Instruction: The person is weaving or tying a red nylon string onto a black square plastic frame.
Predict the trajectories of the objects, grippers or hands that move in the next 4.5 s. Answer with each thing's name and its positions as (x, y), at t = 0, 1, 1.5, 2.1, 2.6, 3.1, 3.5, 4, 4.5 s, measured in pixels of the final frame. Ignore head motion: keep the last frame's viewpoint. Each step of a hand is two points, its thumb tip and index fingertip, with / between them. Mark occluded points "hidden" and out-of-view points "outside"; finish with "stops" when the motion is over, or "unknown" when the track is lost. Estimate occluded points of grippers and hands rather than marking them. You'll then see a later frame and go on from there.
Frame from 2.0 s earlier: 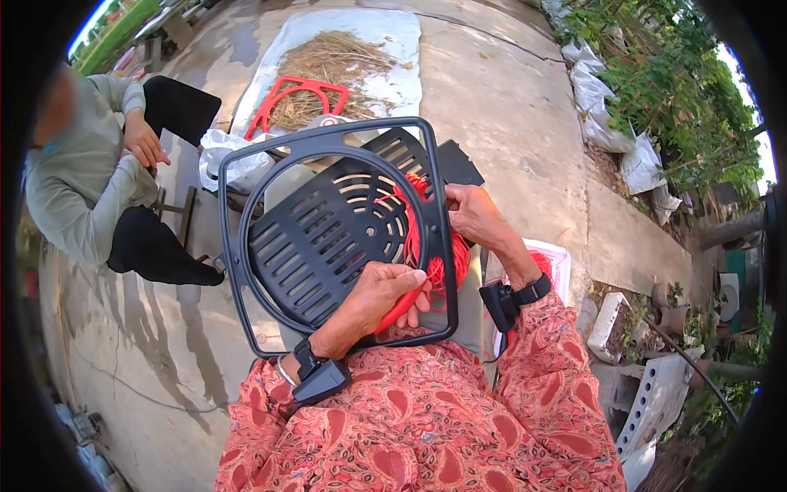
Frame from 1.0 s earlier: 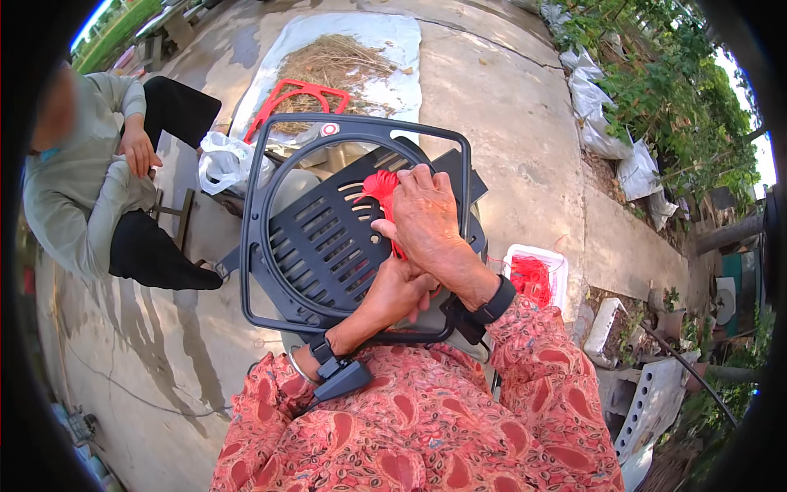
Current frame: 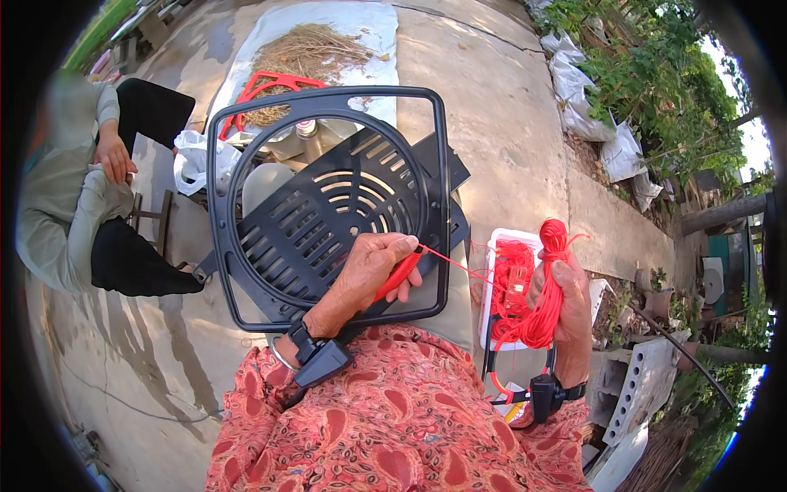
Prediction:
black square plastic frame with inner ring: (328, 209) (324, 207) (308, 210) (300, 215) (311, 211) (312, 221) (329, 215) stops
bundle of red nylon string: (544, 285) (423, 264) (425, 268) (419, 274) (427, 247) (540, 230) (529, 265) (467, 261) (400, 235)
left hand: (413, 241)/(421, 259) (416, 240)/(403, 239) (410, 239)/(396, 239) (399, 243)/(396, 247) (407, 256)/(406, 255) (404, 257)/(403, 270) (407, 248)/(411, 265) (411, 266)/(409, 278) (413, 269)/(413, 281)
right hand: (559, 261)/(547, 248) (422, 272)/(429, 243) (428, 277)/(437, 256) (428, 214)/(425, 220) (436, 195)/(429, 194) (572, 177)/(562, 201) (552, 220)/(535, 234) (438, 209)/(431, 210) (461, 181)/(455, 181)

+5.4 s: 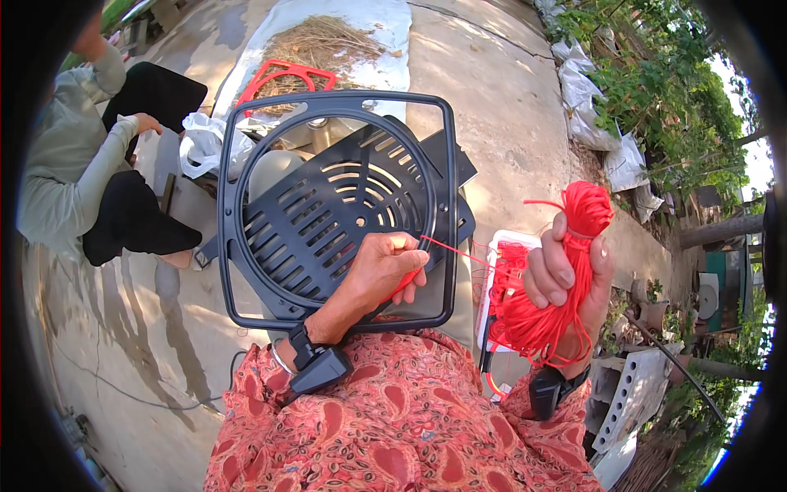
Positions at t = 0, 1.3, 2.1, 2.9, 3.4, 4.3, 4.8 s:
black square plastic frame with inner ring: (338, 210) (353, 223) (334, 201) (317, 183) (305, 165) (332, 175) (338, 184)
bundle of red nylon string: (559, 273) (535, 287) (547, 288) (502, 287) (422, 227) (422, 256) (422, 266)
left hand: (425, 255)/(425, 266) (427, 264)/(436, 284) (417, 240)/(421, 255) (410, 224)/(406, 245) (416, 216)/(411, 215) (416, 233)/(414, 231) (418, 239)/(411, 231)
right hand: (614, 232)/(566, 227) (558, 254)/(542, 252) (604, 274)/(579, 258) (523, 262)/(510, 246) (413, 253)/(425, 231) (421, 210)/(424, 196) (415, 200)/(412, 190)

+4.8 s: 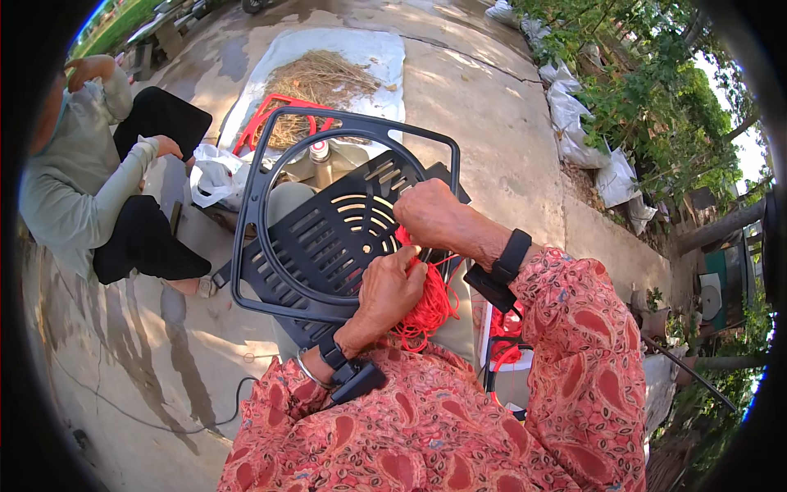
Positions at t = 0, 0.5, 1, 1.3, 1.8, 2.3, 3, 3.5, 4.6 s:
black square plastic frame with inner ring: (346, 215) (328, 221) (327, 221) (326, 225) (324, 223) (333, 224) (350, 234) (341, 235) (346, 250)
bundle of red nylon string: (424, 289) (401, 247) (401, 248) (373, 213) (561, 212) (530, 332) (444, 184) (504, 248) (515, 343)
left hand: (420, 264)/(414, 256) (406, 260)/(395, 244) (404, 260)/(394, 255) (402, 259)/(394, 255) (396, 260)/(393, 255) (403, 263)/(398, 251) (417, 285)/(414, 272) (422, 273)/(420, 269) (421, 274)/(432, 287)
right hand: (416, 229)/(413, 219) (386, 204)/(385, 191) (370, 226)/(393, 213) (357, 198)/(367, 178) (591, 149)/(563, 161) (527, 340)/(526, 324) (435, 134)/(431, 138) (515, 236)/(483, 237) (519, 323)/(516, 321)

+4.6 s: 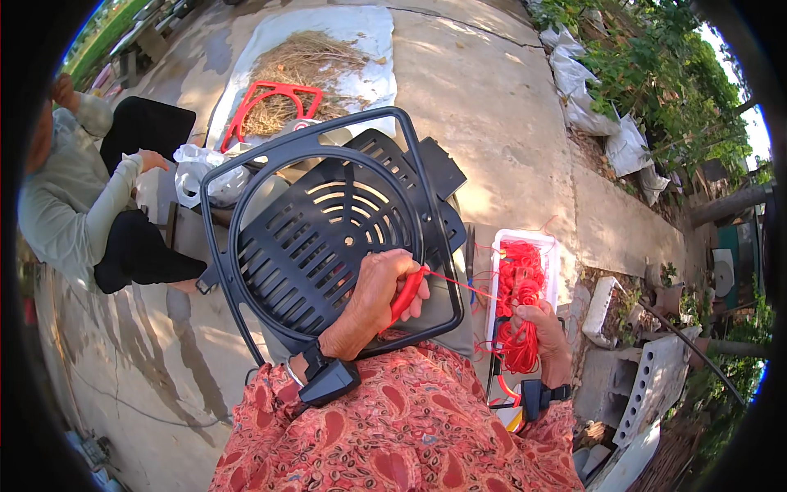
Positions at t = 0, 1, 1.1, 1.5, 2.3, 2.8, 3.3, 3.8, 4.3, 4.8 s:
black square plastic frame with inner ring: (328, 240) (336, 248) (336, 247) (306, 203) (292, 201) (297, 196) (306, 195) (319, 194) (326, 223) (331, 221)
bundle of red nylon string: (519, 330) (534, 305) (526, 310) (507, 299) (409, 280) (405, 258) (412, 279) (403, 209) (385, 207) (382, 204)
left hand: (410, 261)/(424, 274) (423, 281)/(424, 302) (423, 280)/(423, 302) (399, 241)/(388, 266) (389, 226)/(382, 226) (396, 229)/(393, 210) (404, 250)/(400, 225) (414, 269)/(418, 238) (416, 278)/(400, 290) (420, 266)/(403, 280)
right hand: (522, 308)/(520, 305) (541, 278)/(535, 278) (533, 285)/(527, 284) (502, 292)/(493, 269) (409, 293)/(414, 265) (409, 270)/(417, 227) (417, 233)/(413, 247) (405, 198)/(406, 195) (454, 154)/(455, 150) (375, 201)/(400, 179)

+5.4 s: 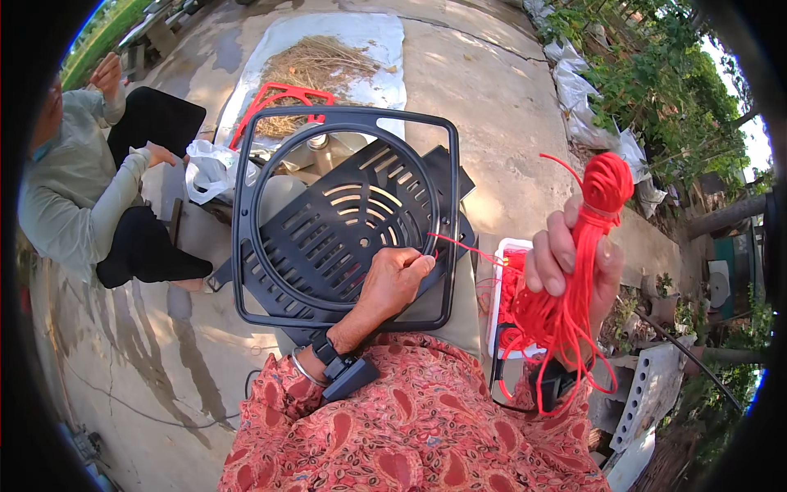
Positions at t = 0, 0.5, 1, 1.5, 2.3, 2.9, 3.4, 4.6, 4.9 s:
black square plastic frame with inner ring: (346, 218) (347, 209) (345, 212) (328, 203) (322, 218) (334, 216) (347, 217) stops
bundle of red nylon string: (575, 264) (555, 337) (514, 298) (428, 265) (433, 292) (426, 302) (404, 214) (564, 311) (538, 311)
left hand: (432, 260)/(418, 282) (428, 247)/(435, 255) (427, 243)/(432, 267) (423, 235)/(411, 249) (411, 250)/(404, 254) (422, 269)/(413, 271) (433, 274)/(422, 279) (427, 252)/(429, 265) (427, 250)/(432, 269)
right hand: (611, 240)/(572, 219) (564, 318)/(547, 298) (514, 306)/(516, 285) (423, 272)/(438, 257) (459, 231)/(454, 235) (418, 264)/(414, 263) (406, 208)/(406, 181) (590, 280)/(561, 271) (556, 287)/(538, 278)

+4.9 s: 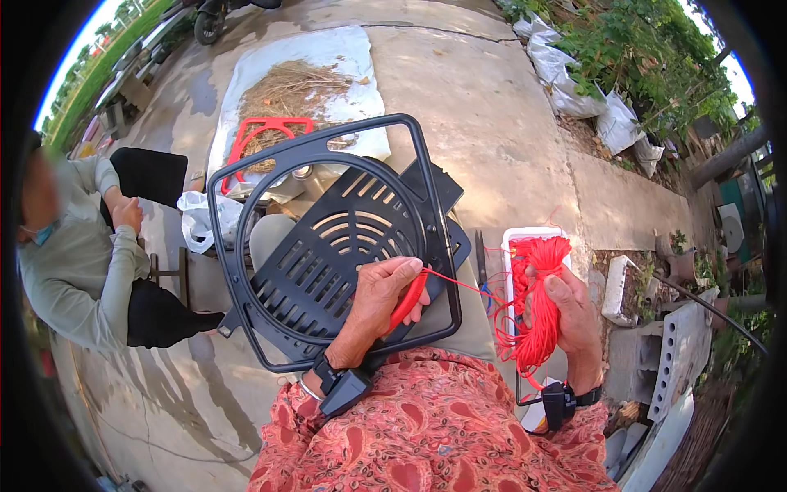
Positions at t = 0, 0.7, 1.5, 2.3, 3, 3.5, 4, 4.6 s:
black square plastic frame with inner ring: (332, 245) (327, 244) (324, 250) (320, 245) (309, 248) (300, 255) (314, 259) (330, 266)
bundle of red nylon string: (539, 301) (574, 264) (614, 258) (425, 291) (416, 294) (413, 297) (408, 277) (379, 241)
left hand: (416, 260)/(426, 277) (415, 261)/(422, 280) (404, 258)/(409, 275) (411, 249)/(402, 262) (401, 252)/(396, 259) (395, 262)/(396, 263) (408, 279)/(406, 282) (417, 277)/(423, 290)
right hand: (551, 275)/(534, 267) (622, 249)/(598, 233) (638, 249)/(629, 241) (423, 307)/(429, 279) (420, 295)/(427, 274) (422, 246)/(427, 263) (400, 228)/(400, 230) (372, 236)/(381, 216)

